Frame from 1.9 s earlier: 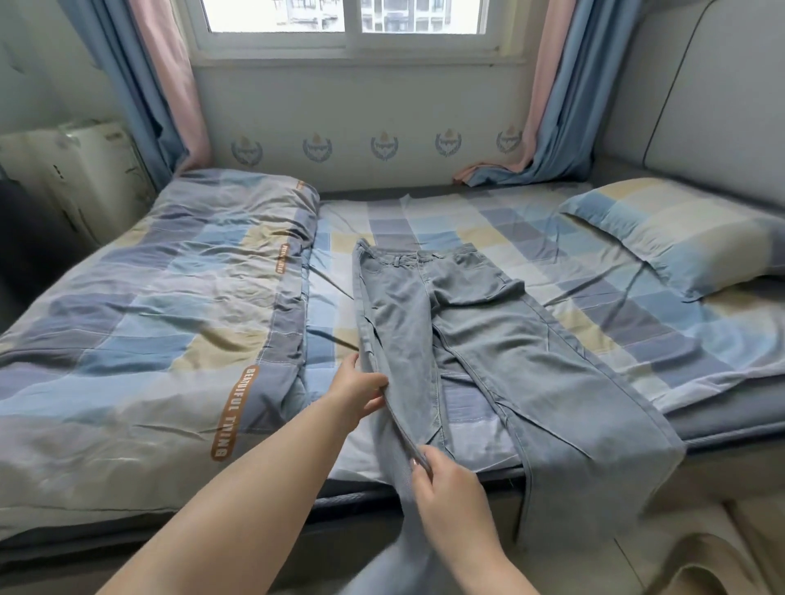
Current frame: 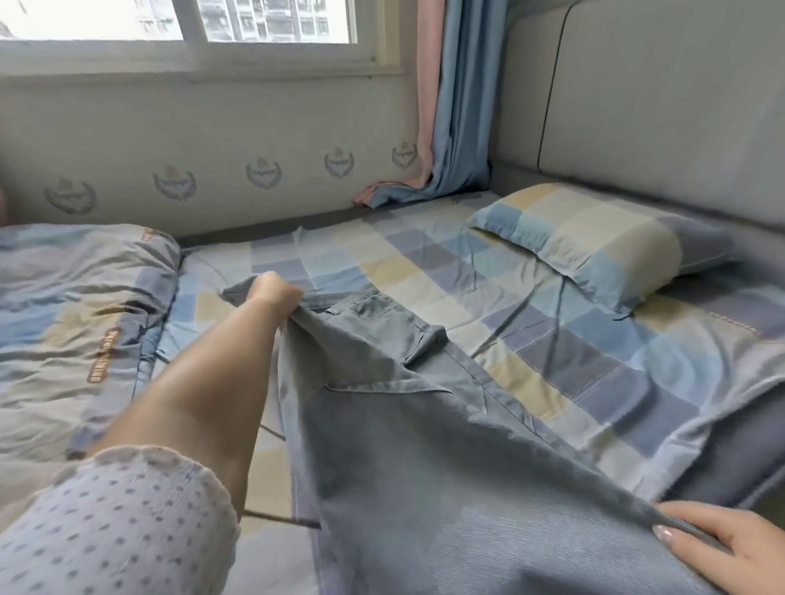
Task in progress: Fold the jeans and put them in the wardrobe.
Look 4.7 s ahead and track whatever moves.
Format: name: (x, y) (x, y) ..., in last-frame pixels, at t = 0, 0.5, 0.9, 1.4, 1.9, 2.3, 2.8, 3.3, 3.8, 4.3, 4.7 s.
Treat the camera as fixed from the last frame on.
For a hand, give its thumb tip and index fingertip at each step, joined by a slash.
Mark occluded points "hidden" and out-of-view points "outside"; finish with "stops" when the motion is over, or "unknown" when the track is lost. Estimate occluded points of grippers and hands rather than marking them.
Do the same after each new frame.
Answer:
light blue jeans: hidden hidden hidden (390, 393) (395, 386) (396, 388) (381, 343) (387, 376) (439, 415) (473, 425) (463, 448)

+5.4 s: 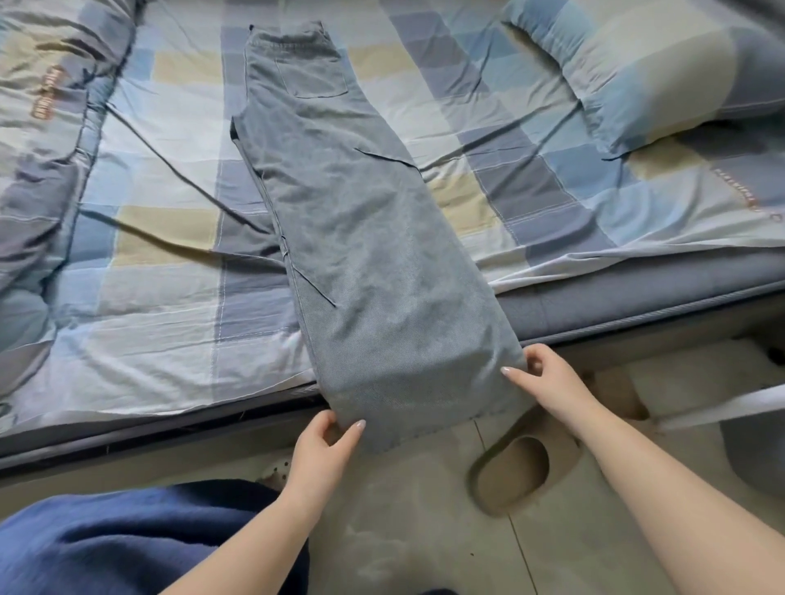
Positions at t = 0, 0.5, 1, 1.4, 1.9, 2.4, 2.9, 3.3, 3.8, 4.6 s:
light blue jeans: (362, 233) (369, 249) (367, 249) (361, 236) (323, 272) (273, 350) (314, 190) (306, 152) (318, 158) (316, 181)
left hand: (362, 425)/(360, 415) (379, 466)/(384, 454) (316, 440)/(374, 417) (316, 357)/(334, 365) (214, 340)/(221, 392) (42, 297)/(121, 338) (158, 51)/(183, 88) (212, 40)/(219, 51) (254, 49)/(228, 33) (298, 183)/(298, 170)
right hand: (501, 372)/(511, 366) (514, 410)/(508, 406) (567, 374)/(527, 352) (562, 309)/(555, 295) (562, 304)/(533, 291) (616, 261)/(593, 315) (411, 26)/(414, 62) (368, 29)/(365, 44) (316, 64)/(338, 47) (309, 174)/(306, 151)

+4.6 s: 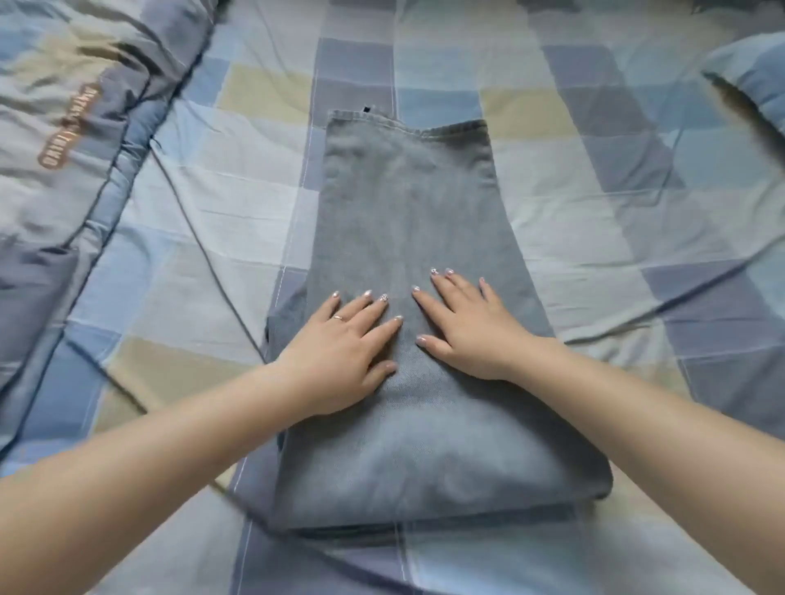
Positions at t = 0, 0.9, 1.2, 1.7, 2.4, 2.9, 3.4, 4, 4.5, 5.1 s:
light blue jeans: (423, 343) (435, 374) outside outside (415, 460) (400, 459) (414, 454) (421, 460) (420, 554) hidden
left hand: (397, 357)/(397, 316) (318, 477)/(376, 434) outside outside (332, 301)/(324, 272) (413, 359)/(407, 305) (374, 334)/(352, 291) (321, 439)/(318, 443) (335, 496)/(338, 468) unknown
right hand: (414, 330)/(414, 280) (610, 488)/(574, 456) outside outside (526, 313)/(523, 301) (418, 363)/(431, 313) (457, 349)/(485, 303) (516, 437)/(504, 441) (540, 554)/(531, 541) unknown

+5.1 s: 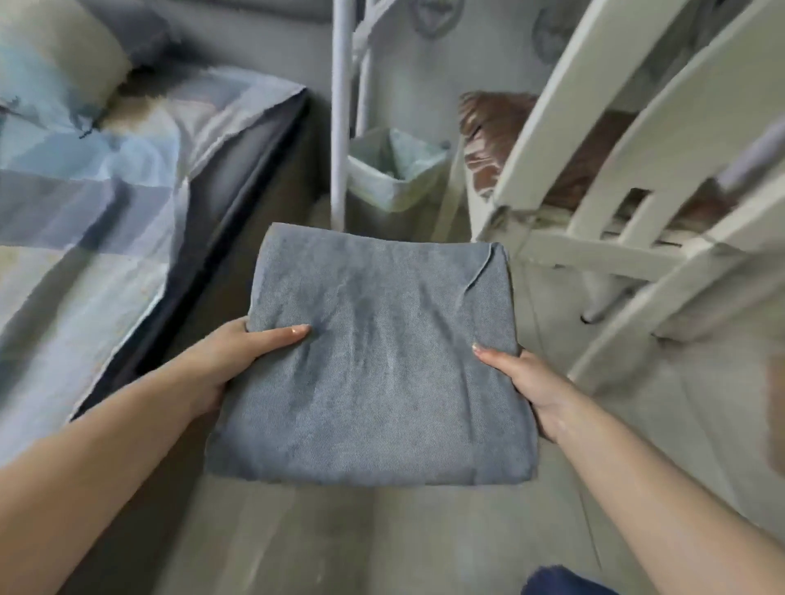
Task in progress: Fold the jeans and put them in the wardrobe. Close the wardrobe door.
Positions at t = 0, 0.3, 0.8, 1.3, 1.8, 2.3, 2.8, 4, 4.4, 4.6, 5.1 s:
light blue jeans: (378, 362) (638, 418) hidden hidden outside hidden hidden hidden hidden hidden hidden
left hand: (308, 329)/(309, 330) (632, 343)/(590, 347) unknown
right hand: (467, 351)/(456, 356) outside unknown

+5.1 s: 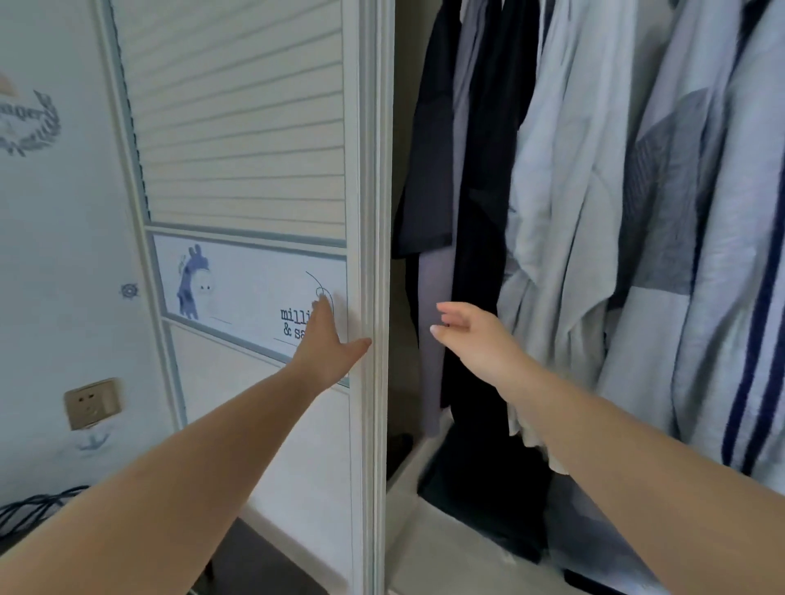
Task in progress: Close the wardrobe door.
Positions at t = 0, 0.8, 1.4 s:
sliding wardrobe door with giraffe panel: (251, 294) (294, 296) (406, 327)
left hand: (370, 335)/(325, 291) (440, 396)/(418, 319) (583, 454)/(607, 350)
right hand: (430, 324)/(434, 301) (473, 319)/(490, 281) (651, 364)/(655, 311)

